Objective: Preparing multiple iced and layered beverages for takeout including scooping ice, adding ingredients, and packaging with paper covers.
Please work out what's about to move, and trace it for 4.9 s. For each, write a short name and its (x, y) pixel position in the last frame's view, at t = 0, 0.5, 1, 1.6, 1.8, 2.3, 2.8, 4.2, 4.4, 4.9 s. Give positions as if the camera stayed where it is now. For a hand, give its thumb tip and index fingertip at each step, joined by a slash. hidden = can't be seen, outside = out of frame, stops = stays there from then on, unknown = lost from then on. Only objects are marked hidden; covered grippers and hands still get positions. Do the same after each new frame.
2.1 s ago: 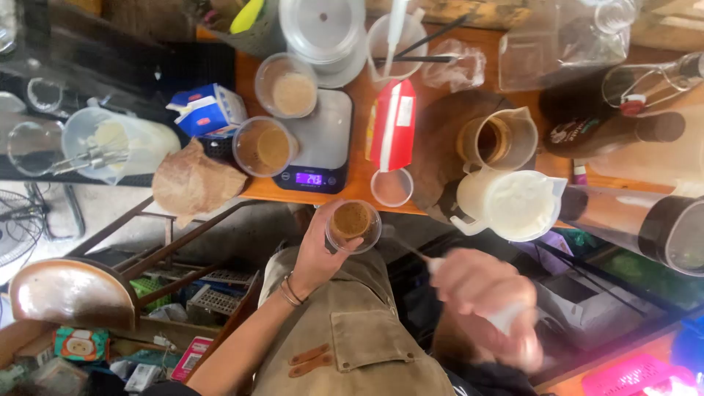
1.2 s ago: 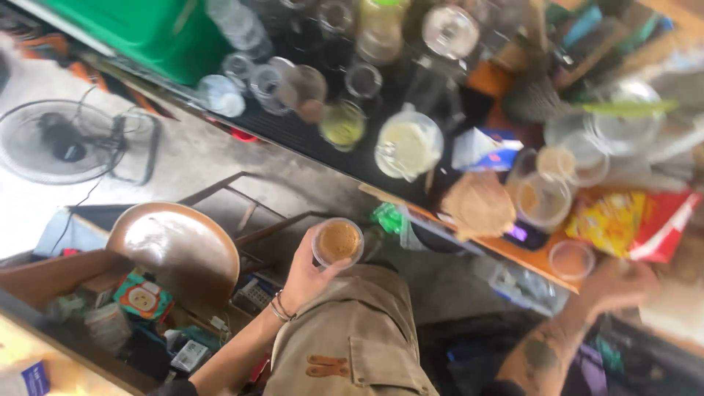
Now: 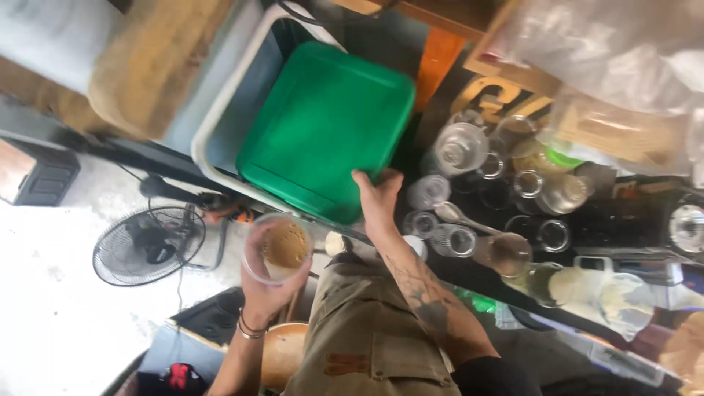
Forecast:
clear plastic cup of coffee: (277, 249) (245, 253) (267, 250) (274, 228) (278, 210) (304, 159) (291, 196) (315, 165) (318, 168) (318, 175)
green cooler lid: (326, 130) (206, 68) stops
metal ice scoop: hidden (323, 105) (331, 123) (306, 141) (314, 132) (333, 123) (378, 120) (356, 111) (351, 125) (373, 135)
left hand: (309, 263)/(272, 225) (280, 262)/(236, 220) (295, 257)/(257, 222) (299, 240)/(264, 204) (305, 224)/(266, 187) (325, 173)/(290, 131) (319, 203)/(281, 171) (343, 177)/(303, 143) (345, 174)/(304, 140) (351, 186)/(317, 146)
right hand: (351, 175)/(359, 176) (277, 123)/(283, 98) (346, 116)/(361, 103) (329, 138)/(330, 142) (342, 128)/(340, 130) (369, 99)/(377, 106) (387, 110)/(393, 106) (385, 92)/(390, 103) (382, 102)/(386, 113) (402, 117)/(393, 123)

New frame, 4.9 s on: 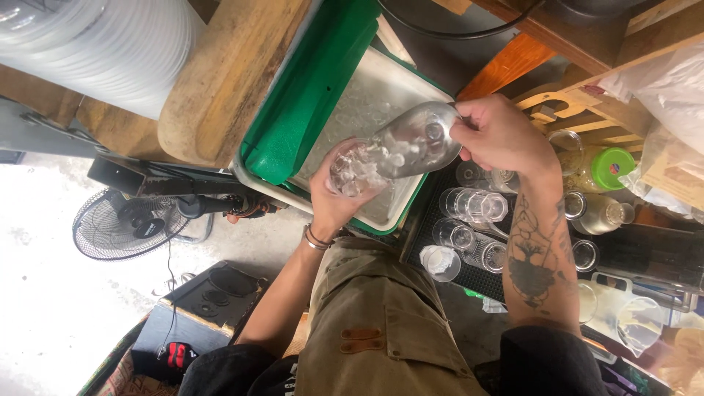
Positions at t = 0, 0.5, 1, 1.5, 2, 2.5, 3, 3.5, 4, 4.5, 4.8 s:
clear plastic cup of coffee: (354, 172) (330, 240) (307, 266) (318, 271) (413, 344) outside outside outside outside outside outside
metal ice scoop: (416, 141) (409, 109) (366, 107) (373, 115) (498, 259) outside outside outside outside outside outside
left hand: (385, 187)/(357, 142) (354, 249)/(331, 210) (334, 272)/(308, 238) (341, 285)/(326, 241) (416, 369)/(456, 327) outside outside outside outside outside outside
right hand: (449, 128)/(437, 131) (415, 124)/(415, 118) (375, 113)/(373, 118) (397, 137)/(391, 141) (534, 300)/(515, 294) outside outside outside outside outside outside

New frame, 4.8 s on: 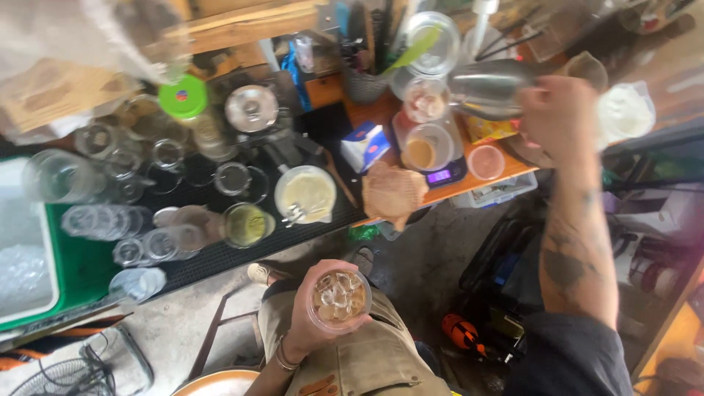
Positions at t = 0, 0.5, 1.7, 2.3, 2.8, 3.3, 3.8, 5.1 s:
clear plastic cup of coffee: (339, 298) (174, 366) outside (162, 382) (221, 369) (230, 355) (232, 352) outside
metal ice scoop: (492, 90) (71, 267) (42, 259) outside (460, 133) (465, 122) (463, 124) hidden
left hand: (368, 322)/(346, 268) (197, 390)/(172, 339) outside outside/(180, 351) (246, 393)/(234, 341) (255, 377)/(245, 325) (257, 374)/(246, 323) outside/(115, 378)
right hand: (529, 90)/(523, 104) (88, 230)/(104, 221) (60, 245)/(58, 242) (13, 316)/(17, 308) (487, 153)/(479, 153) (494, 138)/(485, 141) (494, 140)/(488, 142) unknown

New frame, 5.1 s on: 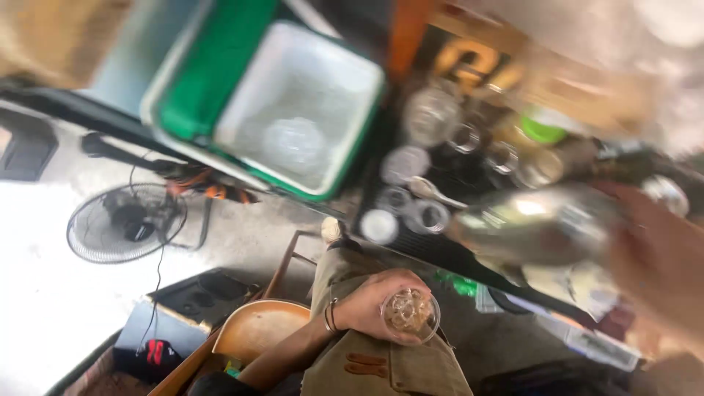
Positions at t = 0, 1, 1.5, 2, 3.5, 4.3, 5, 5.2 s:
clear plastic cup of coffee: (409, 315) (220, 230) (279, 259) (406, 316) (550, 379) (483, 280) (481, 271) (481, 271)
metal ice scoop: hidden (329, 81) (325, 96) (458, 166) outside outside outside outside
left hand: (417, 342)/(426, 291) (282, 263)/(255, 217) (328, 292)/(306, 240) (393, 331)/(412, 287) (497, 387)/(527, 347) (471, 283)/(457, 244) (542, 369)/(564, 342) outside

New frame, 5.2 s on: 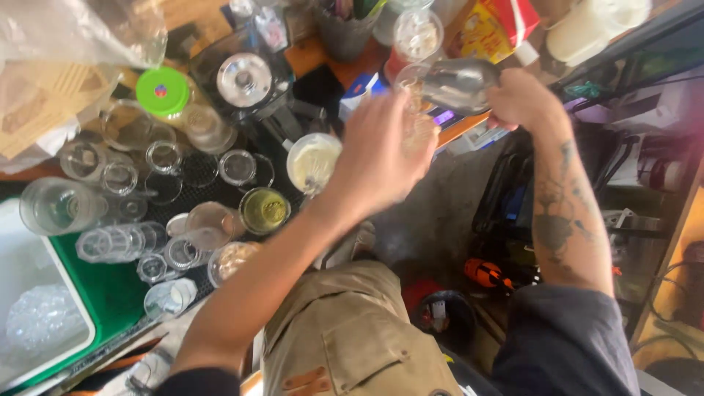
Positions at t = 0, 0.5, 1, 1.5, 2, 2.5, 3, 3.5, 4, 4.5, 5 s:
clear plastic cup of coffee: (414, 88) (435, 77) (183, 103) outside outside outside (30, 356) (10, 349) (20, 394) outside outside
metal ice scoop: (460, 86) (501, 60) (465, 110) (46, 275) (86, 209) (72, 226) outside outside outside outside outside
left hand: (433, 137)/(408, 93) (448, 98)/(416, 50) (220, 171)/(50, 99) outside outside outside outside outside outside outside outside
right hand: (492, 92)/(499, 115) (544, 75)/(535, 88) (395, 92)/(358, 88) (65, 242)/(85, 233) (114, 214)/(115, 211) (83, 218)/(77, 218) outside outside outside/(12, 228) outside (191, 335)/(208, 266)

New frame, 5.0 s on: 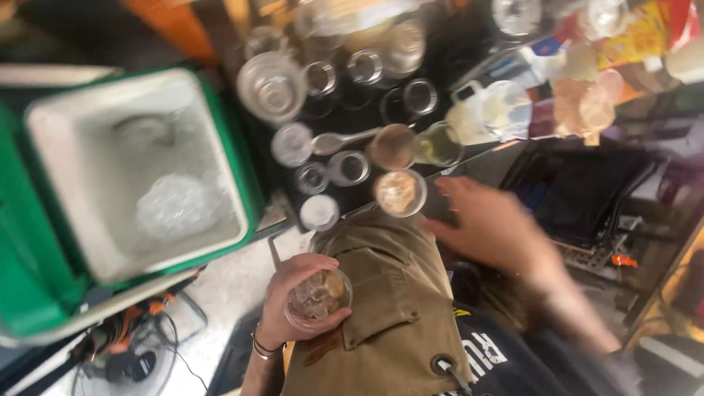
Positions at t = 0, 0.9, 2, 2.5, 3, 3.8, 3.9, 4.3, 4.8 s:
clear plastic cup of coffee: (399, 192) (579, 218) (611, 84) (589, 82) stops
clear plastic cup of coffee: (319, 297) (503, 228) (556, 102) (557, 99) stops
plastic pitcher of white cream: hidden outside outside outside outside (622, 201) (588, 214) (504, 267) (499, 260)
metal spoon: hidden hidden hidden hidden hidden hidden hidden (451, 163) (507, 174)
left hand: (346, 307)/(314, 265) (594, 255)/(591, 195) (647, 94)/(630, 71) (663, 90)/(652, 69) (622, 174)/(607, 169) (644, 208)/(634, 165) (598, 223)/(590, 189) (525, 264)/(484, 254) (518, 262)/(481, 255)
right hand: (419, 228)/(439, 172) (574, 230)/(600, 201) (644, 106)/(696, 60) outside/(699, 135) outside (642, 224)/(623, 219) (608, 246)/(601, 242) (455, 164)/(458, 159) (519, 180)/(523, 176)

